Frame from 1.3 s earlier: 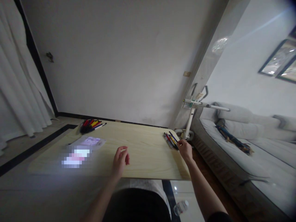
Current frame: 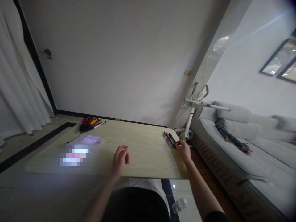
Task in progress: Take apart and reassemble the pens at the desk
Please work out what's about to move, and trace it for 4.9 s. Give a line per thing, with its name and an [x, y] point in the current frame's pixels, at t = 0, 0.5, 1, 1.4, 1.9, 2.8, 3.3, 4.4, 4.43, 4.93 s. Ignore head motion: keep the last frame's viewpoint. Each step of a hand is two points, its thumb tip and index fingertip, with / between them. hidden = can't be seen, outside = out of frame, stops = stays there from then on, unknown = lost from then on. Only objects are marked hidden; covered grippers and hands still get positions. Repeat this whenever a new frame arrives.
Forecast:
left hand: [128, 150]/[128, 149] [128, 150]/[128, 149] [128, 151]/[129, 151] [130, 151]/[130, 154] [136, 157]/[135, 163] [136, 161]/[137, 164] [136, 164]/[139, 164] unknown
right hand: [177, 144]/[177, 144] [177, 145]/[176, 146] [173, 141]/[174, 142] [161, 133]/[162, 134] [139, 127]/[138, 128] [101, 131]/[100, 129] [98, 131]/[94, 129] [95, 132]/[93, 131] stops

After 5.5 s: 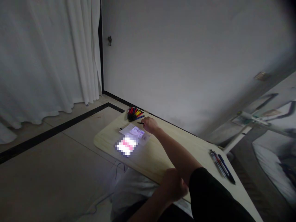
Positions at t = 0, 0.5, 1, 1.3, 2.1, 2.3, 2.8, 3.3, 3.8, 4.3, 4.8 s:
white pen with black ends: [144, 123] [172, 130] [197, 157] [189, 164] [189, 168] [187, 170] [188, 169] [188, 170] [186, 167] stops
left hand: [187, 182]/[188, 183] [191, 177]/[187, 182] [197, 170]/[192, 175] [195, 164]/[193, 173] [193, 167]/[188, 181] [197, 171]/[190, 185] [194, 168]/[188, 183] [195, 170]/[189, 186] [193, 167]/[187, 182] [191, 166]/[187, 182] [192, 166]/[185, 180]
right hand: [144, 125]/[143, 124] [176, 129]/[174, 124] [218, 165]/[216, 163] [214, 178]/[210, 175] [213, 178]/[207, 190] [213, 179]/[208, 191] [214, 179]/[206, 192] [213, 180]/[206, 192] [209, 172]/[204, 185] [210, 180]/[204, 192] [207, 180]/[203, 190]

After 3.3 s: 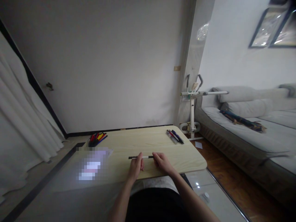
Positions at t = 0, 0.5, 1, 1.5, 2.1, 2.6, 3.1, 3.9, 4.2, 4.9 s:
left hand: [141, 154]/[142, 168] [140, 153]/[141, 167] [139, 153]/[141, 166] [140, 153]/[140, 166] [140, 153]/[139, 166] [139, 151]/[136, 162] [136, 152]/[136, 163] stops
right hand: [154, 153]/[156, 164] [151, 149]/[153, 160] [152, 154]/[154, 165] [151, 155]/[154, 164] [151, 157]/[153, 165] [148, 158]/[150, 163] [147, 158]/[148, 165] [150, 157]/[153, 166] [149, 158]/[153, 166] [148, 160]/[150, 166]

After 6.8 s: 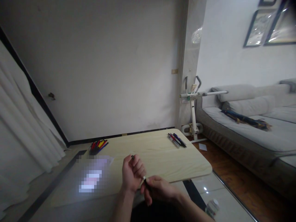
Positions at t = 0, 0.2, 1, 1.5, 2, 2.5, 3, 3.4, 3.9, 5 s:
white pen with black ends: [141, 172] [139, 186] [138, 199] [136, 180] [138, 161] [138, 162] stops
left hand: [132, 155]/[133, 166] [129, 161]/[129, 177] [124, 180]/[127, 200] [126, 160]/[127, 173] [134, 155]/[136, 167] [139, 159]/[140, 173] [138, 160]/[139, 173] stops
right hand: [148, 178]/[142, 193] [149, 190]/[141, 210] [136, 193]/[130, 207] [148, 184]/[140, 208] [149, 160]/[151, 173] [149, 163]/[151, 173] [149, 163]/[152, 174] [149, 165]/[151, 173] [148, 165]/[149, 172] [149, 164]/[149, 167]

